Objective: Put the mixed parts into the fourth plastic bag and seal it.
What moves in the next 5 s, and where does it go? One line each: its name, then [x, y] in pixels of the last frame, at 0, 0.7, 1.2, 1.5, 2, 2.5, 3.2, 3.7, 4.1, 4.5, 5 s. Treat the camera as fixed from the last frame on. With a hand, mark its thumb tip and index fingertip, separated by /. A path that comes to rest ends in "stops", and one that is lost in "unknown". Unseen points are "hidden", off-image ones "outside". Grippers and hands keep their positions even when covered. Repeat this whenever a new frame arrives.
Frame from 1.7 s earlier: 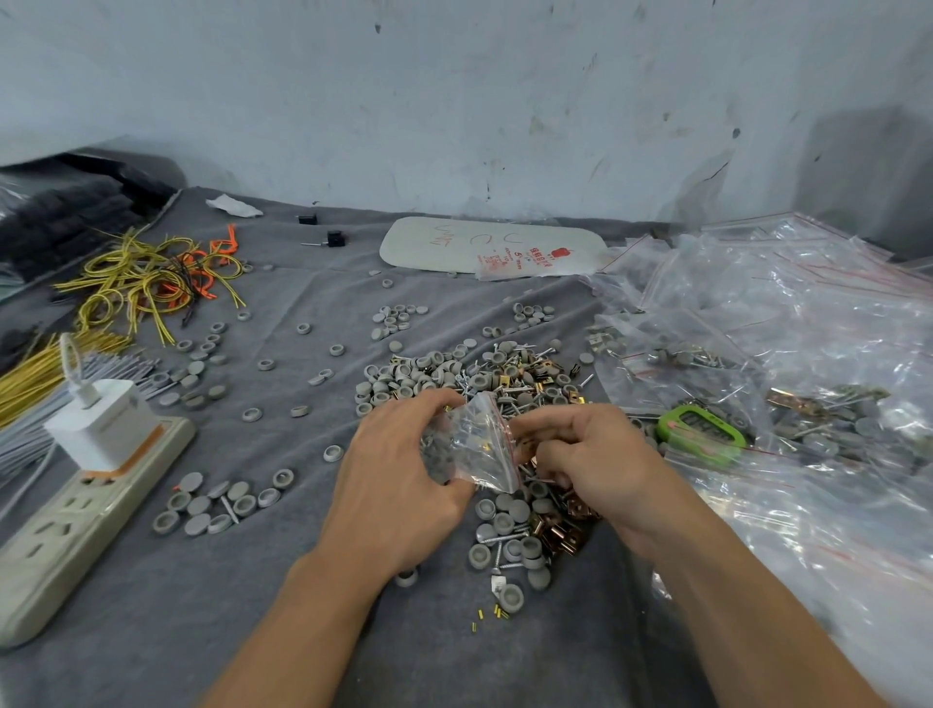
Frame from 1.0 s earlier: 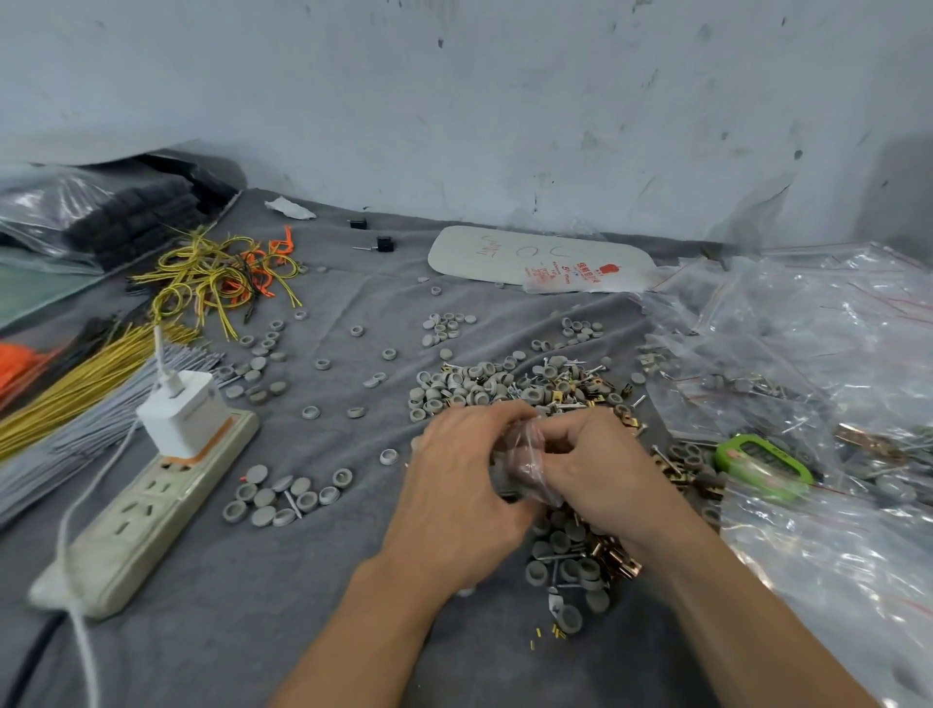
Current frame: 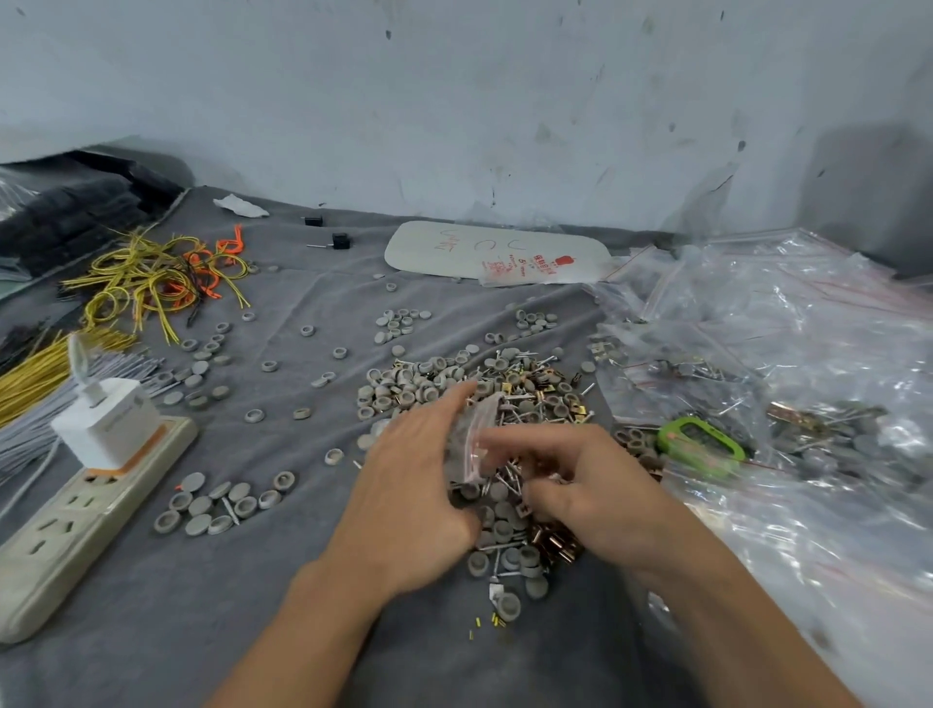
small clear zip bag with red seal line: [469, 442] [473, 454] [468, 441] [468, 434] [500, 456] [499, 450] [499, 450] [499, 451] [488, 439] [491, 444] [483, 446]
left hand: [484, 512]/[481, 378] [491, 486]/[484, 426] [485, 462]/[473, 403] [475, 459]/[473, 394] [518, 517]/[523, 382] [523, 491]/[514, 388] [525, 487]/[511, 387] [526, 478]/[499, 386] [514, 474]/[501, 386] [510, 468]/[509, 397] [502, 464]/[516, 367]
right hand: [530, 491]/[466, 450] [513, 509]/[526, 501] [565, 453]/[547, 450] [536, 457]/[526, 454] [547, 449]/[546, 451] [540, 462]/[525, 437] [541, 450]/[525, 433] [540, 454]/[530, 445] [532, 441]/[521, 435] [513, 441]/[498, 427] [485, 436]/[455, 440]

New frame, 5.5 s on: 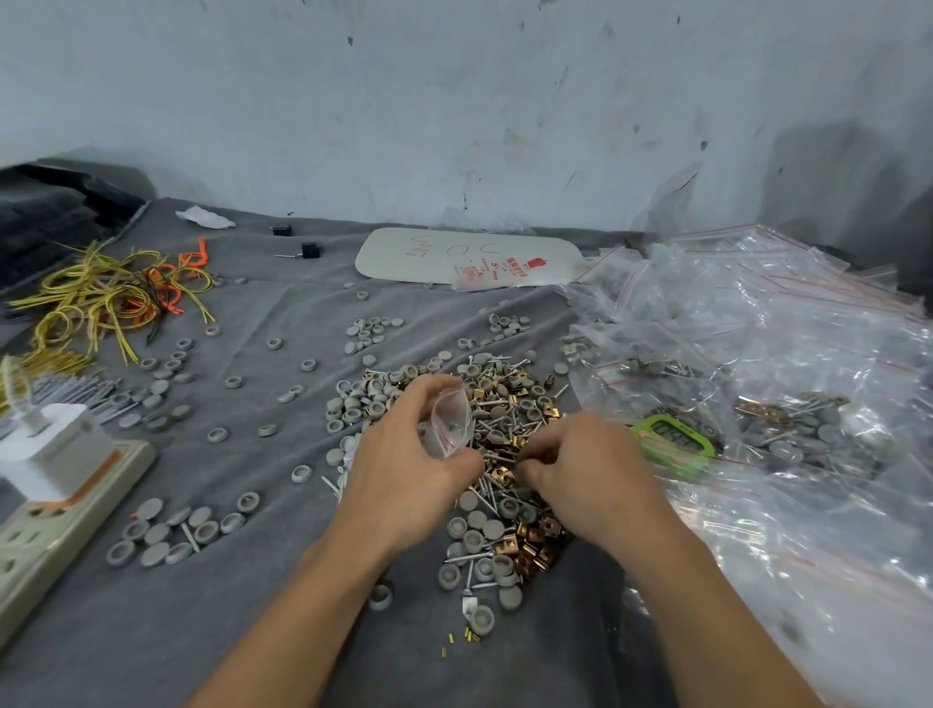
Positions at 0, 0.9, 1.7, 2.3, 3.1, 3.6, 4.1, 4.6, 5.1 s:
small clear zip bag with red seal line: [446, 423] [452, 433] [433, 418] [355, 386] [470, 453] [464, 451] [451, 433] [454, 436] [459, 442]
left hand: [477, 464]/[470, 384] [479, 475]/[473, 386] [463, 452]/[458, 379] [340, 327]/[366, 278] [481, 468]/[504, 399] [494, 478]/[491, 405] [472, 457]/[469, 392] stops
right hand: [515, 460]/[507, 458] [527, 470]/[536, 476] [512, 429]/[492, 424] [519, 472]/[502, 466] [494, 424]/[488, 392] [464, 448]/[453, 430] [505, 463]/[483, 458] [506, 472]/[496, 462] [500, 431]/[488, 415]

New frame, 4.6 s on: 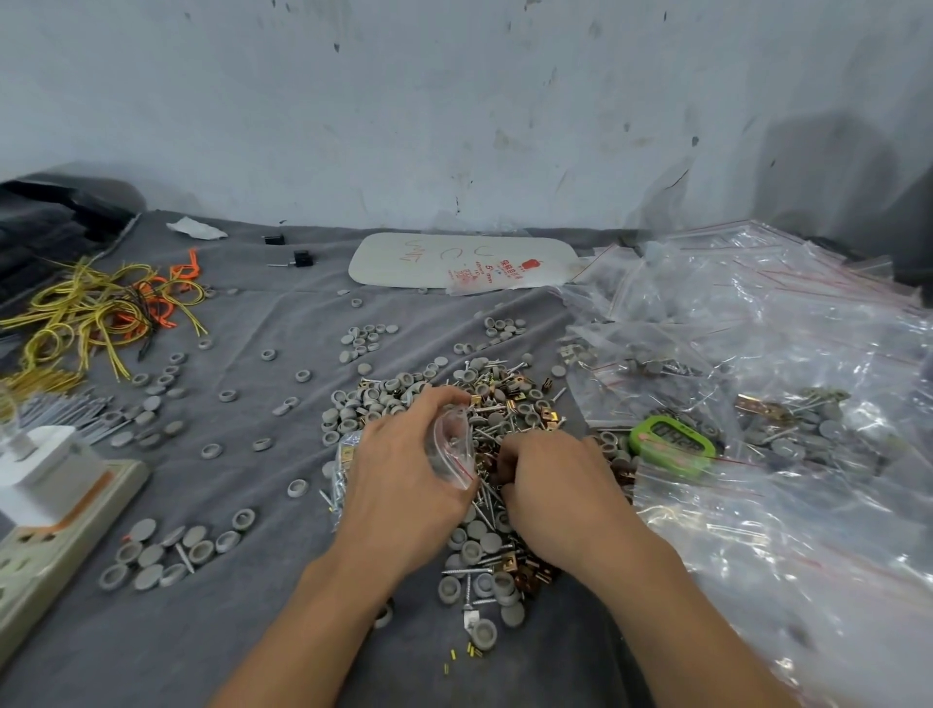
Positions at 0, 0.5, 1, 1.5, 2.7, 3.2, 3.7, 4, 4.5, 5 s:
small clear zip bag with red seal line: [450, 445] [456, 451] [456, 461] [452, 446] [457, 449] [454, 452] [433, 454] [421, 429] [425, 377] [405, 416]
left hand: [469, 457]/[470, 396] [468, 463]/[469, 394] [470, 475]/[480, 396] [471, 462]/[462, 375] [473, 451]/[472, 384] [461, 473]/[471, 374] [334, 410]/[344, 372] [378, 455]/[407, 382] [393, 400]/[410, 400] [427, 482]/[428, 343]
right hand: [505, 479]/[495, 470] [497, 439]/[484, 424] [444, 455]/[424, 461] [532, 509]/[517, 505] [502, 446]/[490, 437] [440, 451]/[410, 454] [463, 448]/[443, 418] [437, 416]/[409, 392] [467, 340]/[466, 298] [405, 427]/[380, 396]

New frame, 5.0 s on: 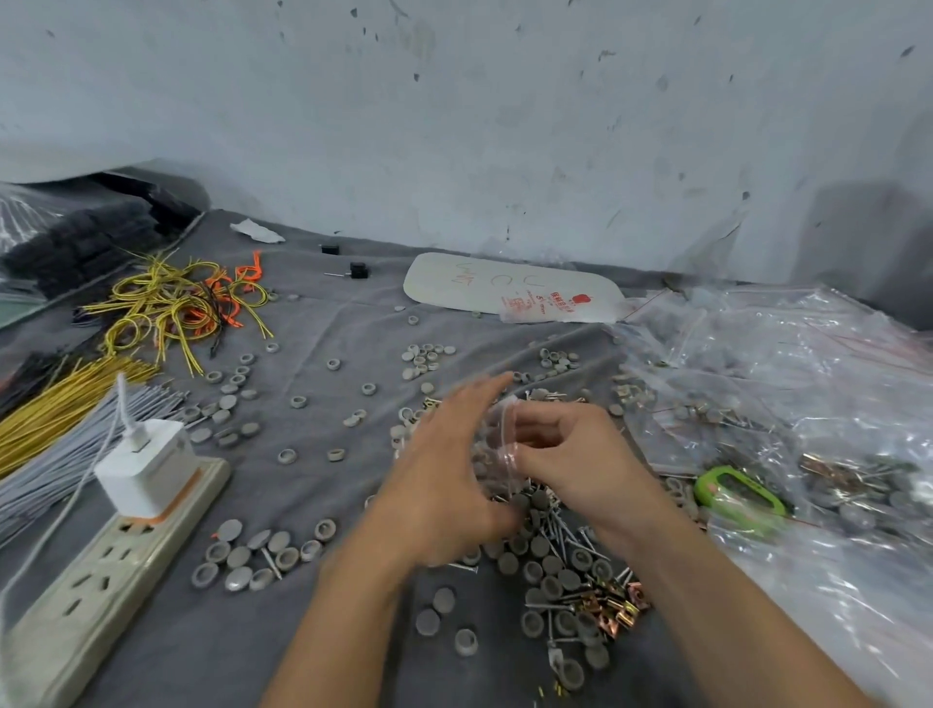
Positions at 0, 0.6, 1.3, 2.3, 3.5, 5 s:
small clear zip bag with red seal line: [497, 445] [510, 455] [513, 459] [513, 459] [484, 425] [530, 468]
left hand: [516, 513]/[524, 376] [527, 478]/[529, 414] [534, 478]/[537, 433] [520, 489]/[524, 408] [518, 448]/[513, 402] [540, 497]/[559, 430]
right hand: [493, 455]/[476, 423] [534, 520]/[519, 508] [522, 449]/[499, 436] [550, 499]/[543, 514] [540, 499]/[535, 486] [519, 472]/[512, 501]

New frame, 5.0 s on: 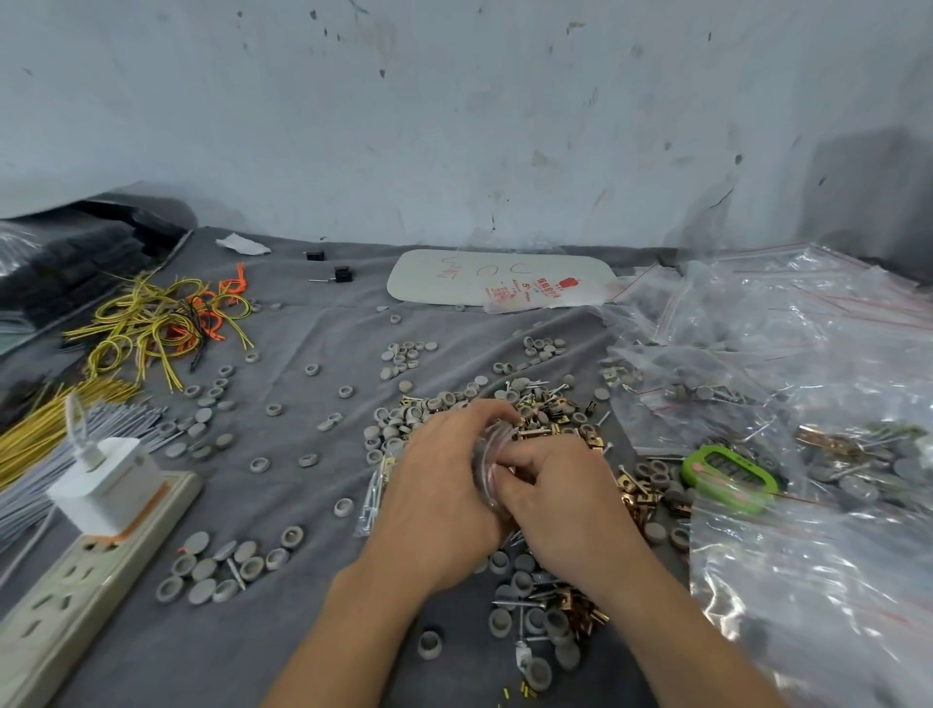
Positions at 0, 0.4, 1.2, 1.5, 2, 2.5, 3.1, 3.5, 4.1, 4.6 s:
small clear zip bag with red seal line: [491, 461] [409, 402] [486, 460] [481, 457] [397, 400] [485, 468] [442, 414] [451, 423] [457, 420] [501, 443]
left hand: [507, 491]/[522, 419] [451, 426]/[427, 369] [509, 482]/[503, 404] [500, 479]/[508, 404] [446, 425]/[426, 361] [499, 493]/[518, 410] [480, 431]/[442, 384] [493, 447]/[454, 386] [472, 455]/[444, 353] [484, 367]/[492, 388]
right hand: [482, 466]/[467, 497] [490, 509]/[474, 501] [501, 451]/[492, 446] [494, 442]/[474, 455] [483, 534]/[475, 544] [485, 467]/[466, 459] [451, 562]/[463, 543] [498, 447]/[487, 460] [439, 465]/[444, 467] [537, 393]/[521, 388]

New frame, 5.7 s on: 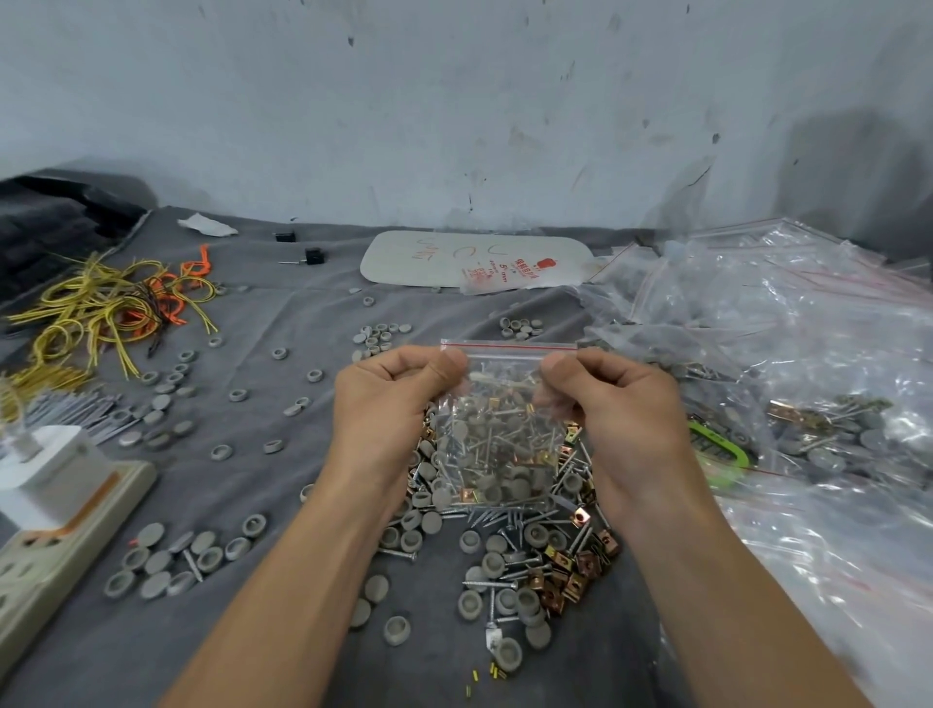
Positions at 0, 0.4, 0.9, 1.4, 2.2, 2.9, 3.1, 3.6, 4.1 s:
small clear zip bag with red seal line: [501, 426] [499, 429] [495, 437] [495, 435] [469, 424] [482, 396] [480, 393] [476, 398] [490, 406]
left hand: [467, 360]/[465, 363] [468, 355]/[469, 362] [495, 374]/[491, 379] [493, 372]/[495, 368] [445, 359]/[455, 374] [443, 349]/[466, 353] [440, 347]/[456, 351] [437, 350]/[458, 354] [453, 369]/[468, 365]
right hand: [541, 363]/[535, 365] [535, 368]/[533, 378] [502, 372]/[496, 370] [504, 367]/[506, 368] [499, 496]/[499, 471] [512, 466]/[508, 447] [516, 466]/[497, 437] [520, 436]/[507, 432] [515, 394]/[513, 383]

